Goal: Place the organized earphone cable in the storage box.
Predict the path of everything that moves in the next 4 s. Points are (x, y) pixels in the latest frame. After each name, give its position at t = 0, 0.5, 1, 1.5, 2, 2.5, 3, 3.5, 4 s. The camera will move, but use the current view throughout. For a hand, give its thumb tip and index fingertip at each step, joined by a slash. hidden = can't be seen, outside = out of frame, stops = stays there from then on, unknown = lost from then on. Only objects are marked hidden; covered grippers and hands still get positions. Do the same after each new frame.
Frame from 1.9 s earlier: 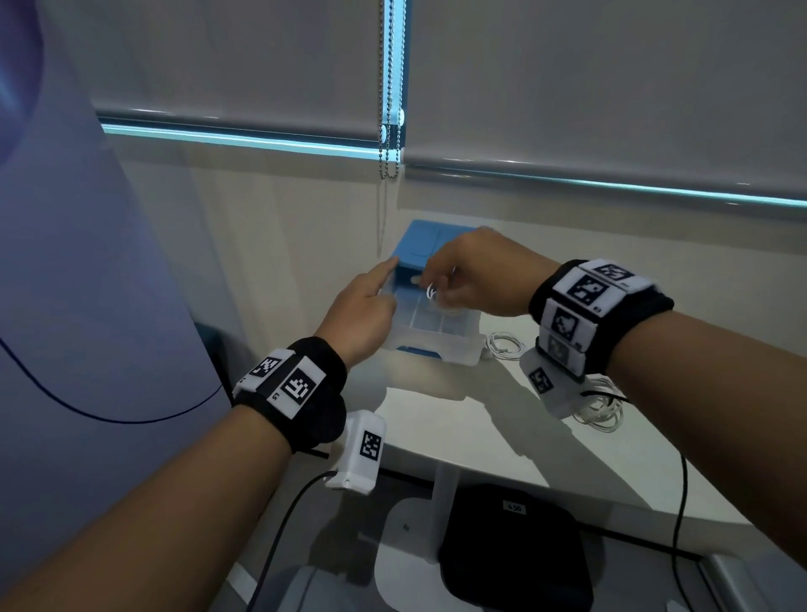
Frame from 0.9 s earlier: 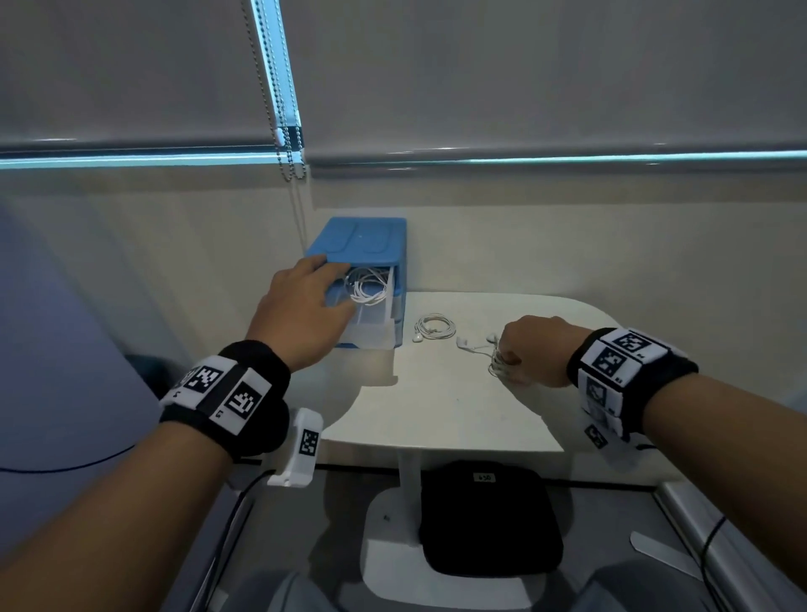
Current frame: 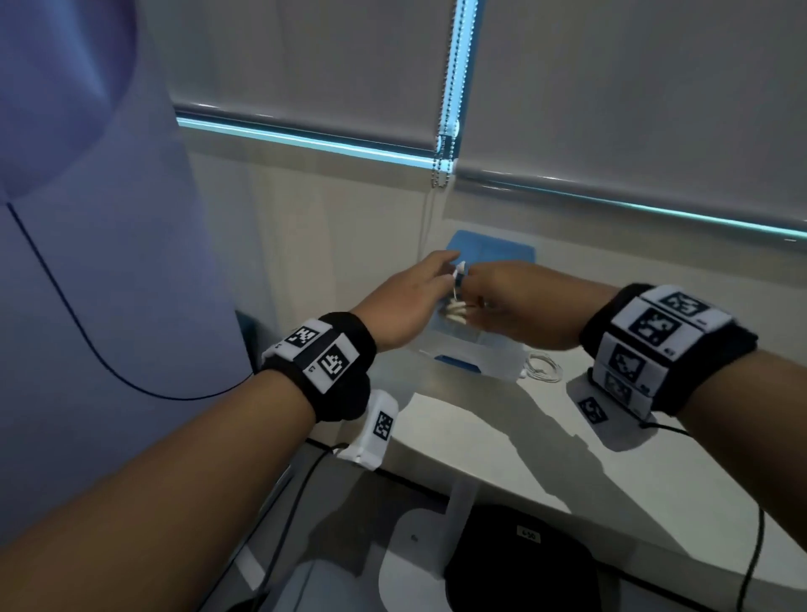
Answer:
off-white bundled earphone cable: (456, 300) (451, 311) (458, 314) (488, 318) stops
white coiled earphone cable: (542, 368) (542, 368) (542, 368) (542, 368) (529, 366) (545, 354) (585, 212) (529, 219) (488, 294)
left hand: (457, 278)/(461, 254) (451, 312)/(458, 262) (463, 331)/(452, 267) (463, 329)/(451, 268) (459, 328)/(452, 269) (471, 319)/(460, 265) (542, 267)/(527, 203) (490, 254)/(506, 252) (480, 305)/(488, 263)
right hand: (466, 315)/(477, 319) (465, 330)/(464, 329) (473, 354)/(467, 334) (533, 284)/(527, 290) (549, 373)/(548, 372) (556, 342)/(569, 358) (588, 198)/(593, 224) (546, 222)/(555, 229) (504, 303)/(516, 310)

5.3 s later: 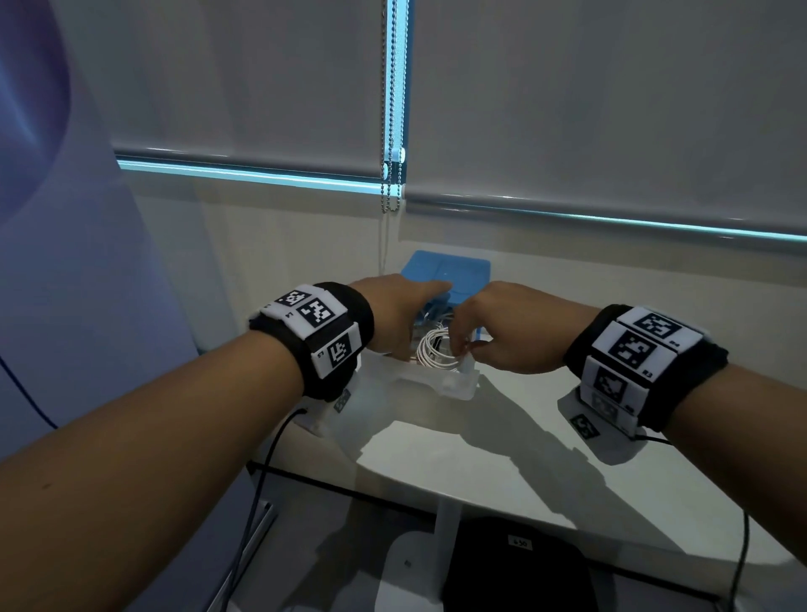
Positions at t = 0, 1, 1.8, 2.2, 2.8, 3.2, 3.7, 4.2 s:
white coiled earphone cable: (436, 348) (429, 342) (442, 351) (438, 347) (448, 323) (448, 323) hidden hidden
clear plastic drawer of blue storage box: (425, 366) (425, 366) (425, 366) (425, 366) (434, 350) (435, 328) (438, 315) (441, 317)
left hand: (414, 354)/(447, 277) (395, 348)/(407, 341) (415, 349)/(427, 352) (408, 327)/(420, 306) (426, 374)/(412, 280) (427, 334)/(419, 280) (418, 307)/(421, 282) (419, 308)/(423, 286)
right hand: (470, 346)/(455, 357) (438, 390)/(445, 360) (449, 374)/(429, 331) (449, 372)/(449, 348) (455, 376)/(468, 288) (456, 344)/(463, 281) (461, 317)/(462, 279) (460, 316)/(461, 280)

